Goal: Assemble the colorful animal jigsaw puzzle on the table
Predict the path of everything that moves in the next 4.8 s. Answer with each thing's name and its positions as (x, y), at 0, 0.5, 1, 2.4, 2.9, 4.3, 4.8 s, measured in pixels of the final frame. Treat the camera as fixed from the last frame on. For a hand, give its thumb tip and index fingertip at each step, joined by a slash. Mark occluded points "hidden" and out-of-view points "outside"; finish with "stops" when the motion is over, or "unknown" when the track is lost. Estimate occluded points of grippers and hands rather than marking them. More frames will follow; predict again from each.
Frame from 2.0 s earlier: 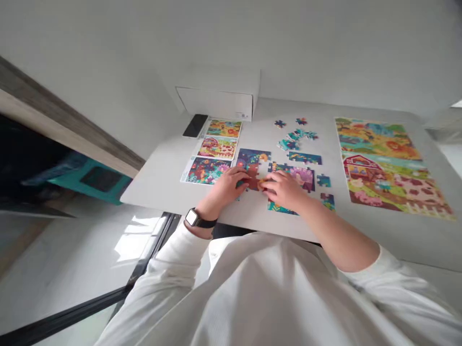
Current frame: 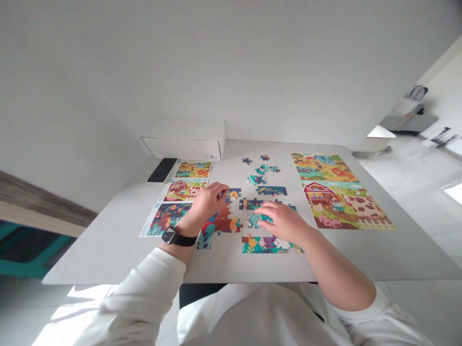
blue and orange puzzle piece: (265, 158) (265, 158) (264, 156) (243, 196) (236, 198) (232, 211) (233, 212)
left hand: (226, 192)/(230, 192) (214, 177)/(220, 179) (199, 172)/(210, 176) (241, 206)/(236, 210) (237, 197)/(229, 206) (229, 215)/(233, 210) (229, 215)/(233, 210)
right hand: (260, 222)/(254, 215) (273, 170)/(272, 167) (261, 163)/(264, 160) (247, 198)/(245, 193) (246, 207)/(241, 198) (242, 218)/(237, 216) (253, 207)/(242, 204)

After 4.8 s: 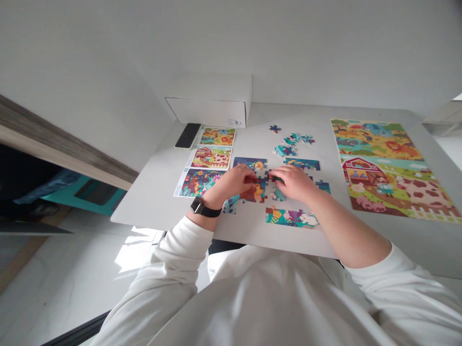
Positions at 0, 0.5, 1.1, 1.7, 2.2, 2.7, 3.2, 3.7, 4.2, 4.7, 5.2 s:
teal puzzle piece: (280, 151) (280, 151) (280, 151) (280, 151) (280, 151) (280, 151) (280, 148) (280, 162) (273, 181) (274, 174) (272, 175)
left hand: (252, 185)/(256, 180) (251, 186)/(255, 181) (247, 184)/(250, 179) (251, 178)/(251, 176) (250, 181)/(251, 175) (246, 170)/(248, 171) (246, 168)/(249, 170) (261, 168)/(260, 169) (271, 180)/(267, 181) (270, 175)/(263, 178) (268, 173)/(260, 181)
right hand: (278, 180)/(266, 176) (278, 178)/(268, 177) (277, 179)/(268, 179) (280, 176)/(270, 174) (302, 161)/(296, 157) (291, 139)/(285, 135) (281, 156)/(278, 148) (282, 158)/(282, 155) (272, 178)/(271, 173) (276, 173)/(278, 172) (279, 180)/(277, 171)

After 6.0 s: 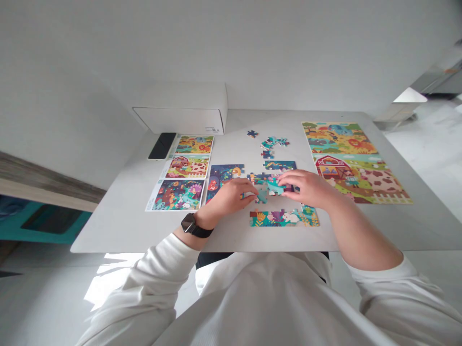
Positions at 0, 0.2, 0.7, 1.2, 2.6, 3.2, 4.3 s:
teal puzzle piece: (274, 186) (275, 192) (272, 196) (267, 198) stops
left hand: (256, 196)/(258, 197) (256, 199)/(260, 198) (254, 202)/(256, 204) (251, 203)/(259, 200) (235, 192)/(238, 183) (235, 203)/(237, 186) (249, 204)/(250, 198)
right hand: (283, 192)/(277, 189) (283, 196)/(277, 193) (279, 201)/(274, 199) (275, 204)/(270, 204) (279, 195)/(272, 192) (277, 197)/(271, 193) (276, 204)/(267, 199)

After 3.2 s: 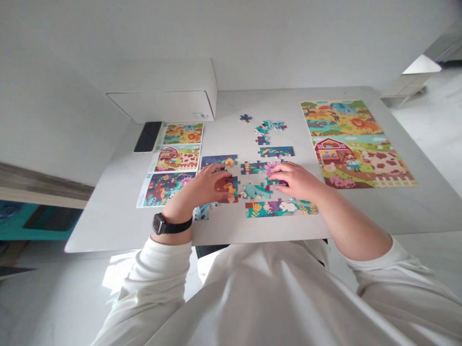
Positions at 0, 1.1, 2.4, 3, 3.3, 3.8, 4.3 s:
teal puzzle piece: (263, 193) (263, 192) (262, 191) (264, 188) (265, 187) (270, 187) (285, 188)
pale turquoise puzzle piece: (250, 192) (250, 191) (251, 191) (252, 188) (253, 188) (258, 187) (273, 187)
left hand: (230, 195)/(231, 177) (244, 195)/(245, 188) (246, 194)/(246, 188) (245, 186)/(245, 186) (246, 186)/(245, 186) (251, 186)/(249, 185) (266, 188)/(265, 187)
right hand: (273, 186)/(267, 182) (272, 193)/(264, 188) (270, 193)/(266, 187) (269, 187)/(269, 186) (269, 184)/(269, 183) (274, 183)/(273, 182) (291, 188)/(288, 185)

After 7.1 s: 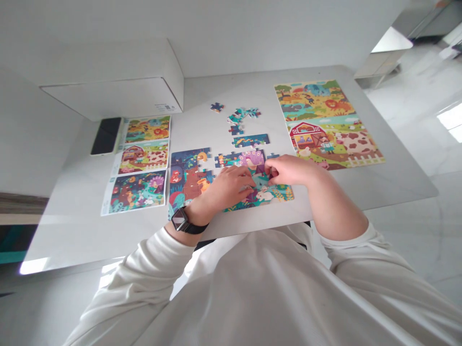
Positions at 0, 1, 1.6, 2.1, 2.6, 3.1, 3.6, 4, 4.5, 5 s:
teal puzzle piece: (263, 181) (276, 186) (270, 186) stops
pale turquoise puzzle piece: (256, 183) (265, 185) (260, 186) stops
left hand: (250, 189)/(254, 189) (259, 197)/(265, 191) (261, 208)/(266, 191) (264, 210)/(267, 189) (266, 212)/(266, 191) (266, 211)/(266, 191) (253, 182)/(253, 167) (253, 181)/(255, 169) (248, 181)/(251, 163) (250, 181)/(252, 163)
right hand: (271, 183)/(268, 178) (287, 192)/(279, 185) (285, 192)/(275, 181) (282, 185)/(274, 181) (272, 173)/(255, 167) (273, 170)/(256, 163) (266, 143)/(252, 141) (265, 142)/(252, 138) (274, 161)/(269, 153) (268, 140)/(255, 137)

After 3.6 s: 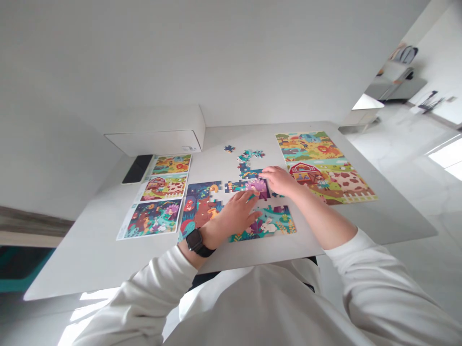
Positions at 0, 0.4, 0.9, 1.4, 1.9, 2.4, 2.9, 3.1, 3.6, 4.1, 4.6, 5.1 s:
left hand: (258, 213)/(259, 199) (258, 213)/(260, 201) (254, 212)/(257, 196) (256, 212)/(258, 196) (256, 212)/(259, 196) (257, 213)/(258, 197) (257, 213)/(259, 197) (256, 214)/(260, 197) (257, 214)/(260, 197) (257, 215)/(260, 197) (257, 215)/(260, 198) (251, 205)/(252, 190)
right hand: (270, 178)/(258, 177) (269, 178)/(257, 174) (277, 195)/(273, 187) (271, 176)/(260, 173) (268, 179)/(255, 177) (267, 179)/(255, 179) (253, 176)/(249, 172) (253, 177)/(249, 173) (252, 176)/(249, 172) (250, 174)/(250, 171) (252, 175)/(251, 173) (255, 183)/(252, 180)

